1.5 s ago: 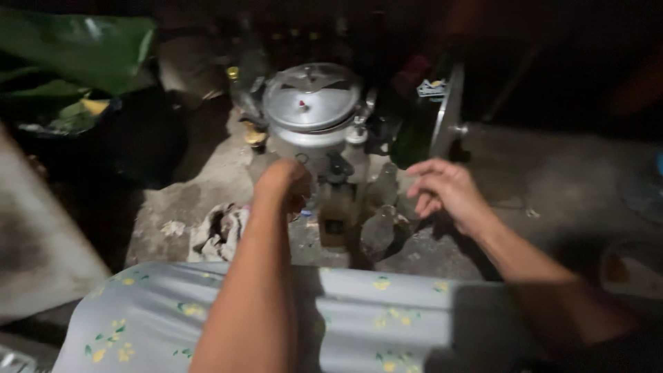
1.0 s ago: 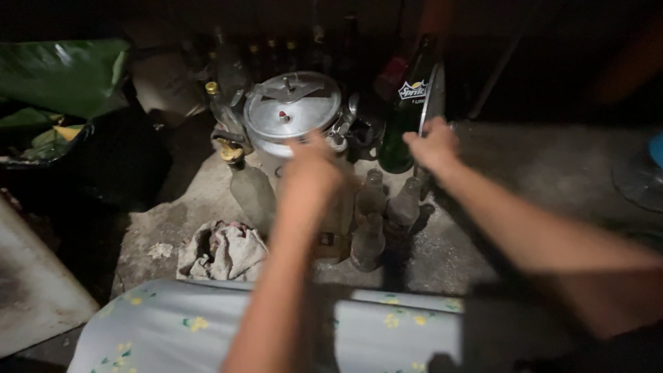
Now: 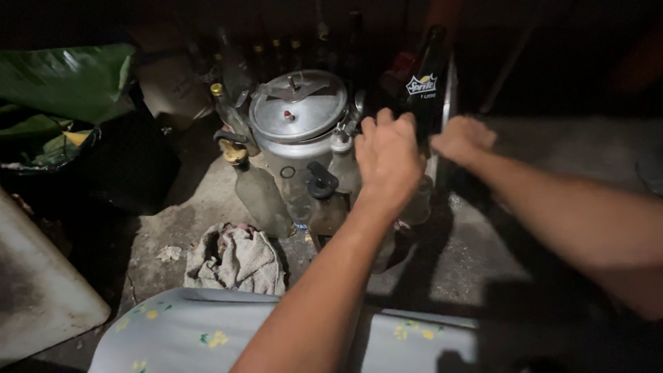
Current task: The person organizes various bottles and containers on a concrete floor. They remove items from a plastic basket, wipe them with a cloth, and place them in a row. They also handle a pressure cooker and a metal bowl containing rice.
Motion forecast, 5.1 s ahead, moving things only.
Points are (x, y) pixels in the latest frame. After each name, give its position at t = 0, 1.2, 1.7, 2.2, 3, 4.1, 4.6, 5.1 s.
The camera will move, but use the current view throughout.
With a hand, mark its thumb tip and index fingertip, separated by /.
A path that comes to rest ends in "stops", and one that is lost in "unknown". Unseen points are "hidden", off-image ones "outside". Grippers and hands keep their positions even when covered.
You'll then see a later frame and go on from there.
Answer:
glass pot lid with metal knob: (449, 109) (657, 155) (641, 177) (610, 155) (569, 143) (482, 115) (465, 112) (438, 124)
steel pot of rice: outside outside outside outside outside outside (588, 246) (540, 242)
left hand: (413, 156)/(409, 128) (575, 196)/(558, 171) (610, 208)/(593, 179) (612, 191)/(603, 186) (593, 176)/(589, 163) (492, 108)/(484, 105) (489, 136)/(464, 105) (468, 202)/(471, 170)
right hand: (436, 140)/(455, 142) outside outside (626, 182)/(614, 209) (602, 271)/(617, 279) (572, 277)/(577, 275) (504, 281)/(507, 285) (449, 274)/(443, 263)

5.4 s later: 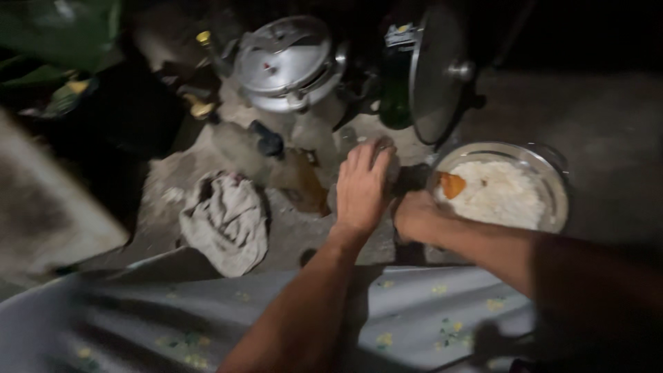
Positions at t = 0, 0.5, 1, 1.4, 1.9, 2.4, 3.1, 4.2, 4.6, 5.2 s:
steel pot of rice: (499, 195) (474, 195) (444, 193) (439, 199) (462, 199) (489, 211) (596, 119) outside outside outside
left hand: (384, 177)/(390, 148) (341, 199)/(290, 160) (344, 212)/(291, 189) (381, 225)/(368, 226) (418, 232)/(391, 221) (429, 252)/(408, 235) (387, 170)/(367, 106) outside outside outside
right hand: (414, 231)/(411, 220) (404, 233)/(402, 228) (387, 234)/(392, 232) (388, 207)/(403, 211) (505, 162)/(514, 147) (547, 153)/(541, 154) outside (118, 57)/(118, 45) (14, 179)/(15, 156) outside

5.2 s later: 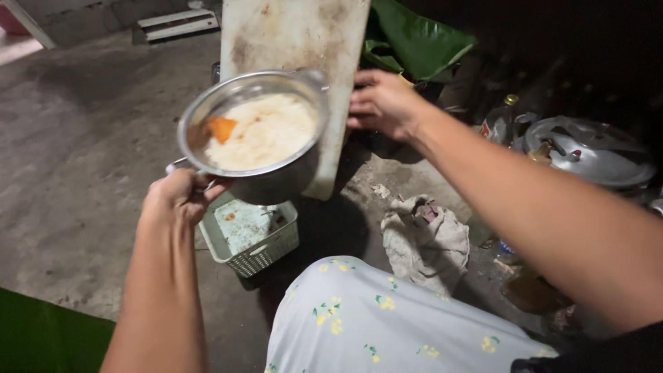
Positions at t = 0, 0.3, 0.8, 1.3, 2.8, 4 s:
steel pot of rice: (256, 133) (213, 182) (206, 188) (172, 169) hidden hidden
left hand: (205, 179)/(208, 166) (198, 221)/(192, 205) (207, 226)/(205, 223) (176, 204)/(168, 208) (592, 179)/(584, 161) outside
right hand: (357, 96)/(353, 80) (350, 140)/(344, 126) (342, 162)/(336, 146) (326, 168)/(320, 151) outside outside

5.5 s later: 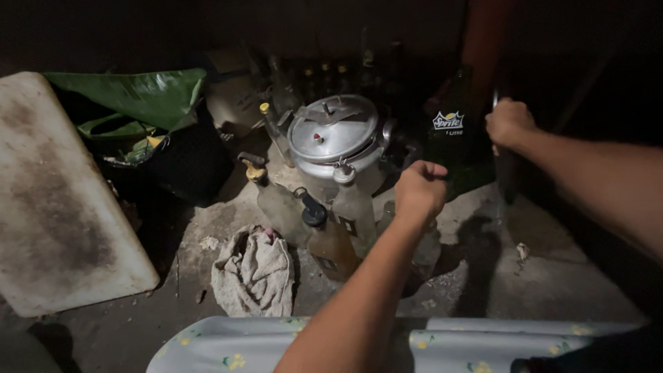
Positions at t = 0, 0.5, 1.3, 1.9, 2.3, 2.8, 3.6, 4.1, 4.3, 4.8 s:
glass pot lid with metal knob: (500, 145) (494, 146) (513, 140) stops
green Sprite bottle: (448, 135) (448, 135) (461, 149) outside outside outside outside outside outside outside
left hand: (441, 185)/(441, 175) (445, 189)/(445, 177) (452, 182)/(452, 170) (556, 183)/(560, 176) (608, 186)/(619, 180) (623, 193)/(617, 188) (655, 209)/(661, 198) outside outside outside
right hand: (488, 122)/(500, 123) (460, 123)/(484, 86) (444, 112)/(457, 104) (632, 144)/(642, 152) outside outside outside outside outside outside

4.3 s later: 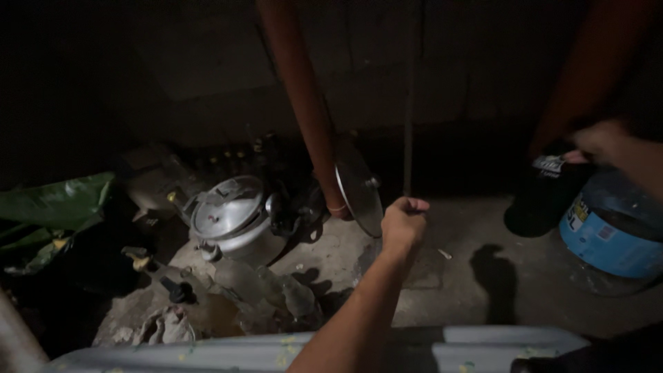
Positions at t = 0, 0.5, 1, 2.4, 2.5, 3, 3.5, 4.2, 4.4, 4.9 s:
green Sprite bottle: (543, 186) (539, 193) (523, 200) (523, 200) (523, 200) (522, 200) (564, 201) (616, 205) (605, 202) hidden
large plastic water jug with blue label: (613, 228) (613, 228) (613, 228) (480, 172) (485, 176) (479, 172) stops
left hand: (420, 216)/(423, 208) (427, 213)/(429, 207) (438, 214)/(439, 208) (390, 221)/(394, 211) (389, 222)/(394, 211) (416, 227)/(417, 215) (443, 227)/(444, 216) (445, 232)/(445, 221) (434, 232)/(434, 222) (304, 234)/(302, 219)
right hand: (569, 137)/(578, 143) (565, 143)/(595, 135) (592, 151)/(609, 120) (468, 123)/(485, 120) (480, 119)/(495, 117) (529, 153)/(571, 142) (595, 154)/(616, 155) (662, 167)/outside (607, 181)/(642, 172) (359, 220)/(358, 208)

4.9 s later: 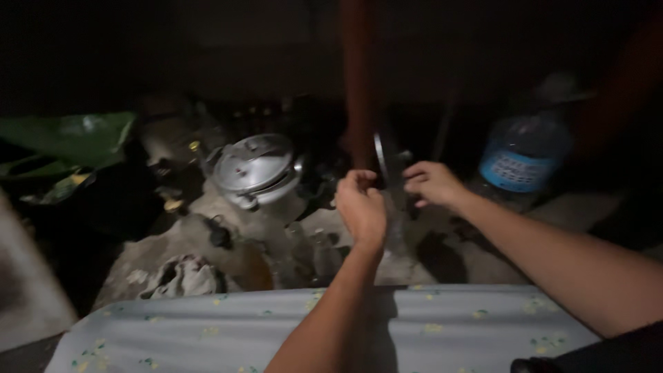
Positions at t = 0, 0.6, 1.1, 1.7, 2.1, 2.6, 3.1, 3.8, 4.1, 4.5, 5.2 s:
square bottle of amber liquid with black spout: (243, 261) (243, 261) (247, 249) (303, 157) (446, 141) (625, 231) (649, 243) outside outside outside outside
clear square bottle with silver spout: (265, 230) (265, 230) (274, 232) (335, 160) (509, 148) outside outside outside stops
left hand: (370, 192)/(370, 177) (247, 241)/(204, 236) (241, 238)/(219, 229) (297, 150)/(274, 121) (463, 126)/(451, 100) (655, 202)/(642, 176) outside outside outside outside/(644, 207) (597, 223)/(574, 172)
right hand: (410, 187)/(408, 176) (270, 221)/(269, 196) (260, 220)/(269, 197) (325, 147)/(331, 133) (506, 125)/(528, 116) outside outside outside outside outside (634, 234)/outside

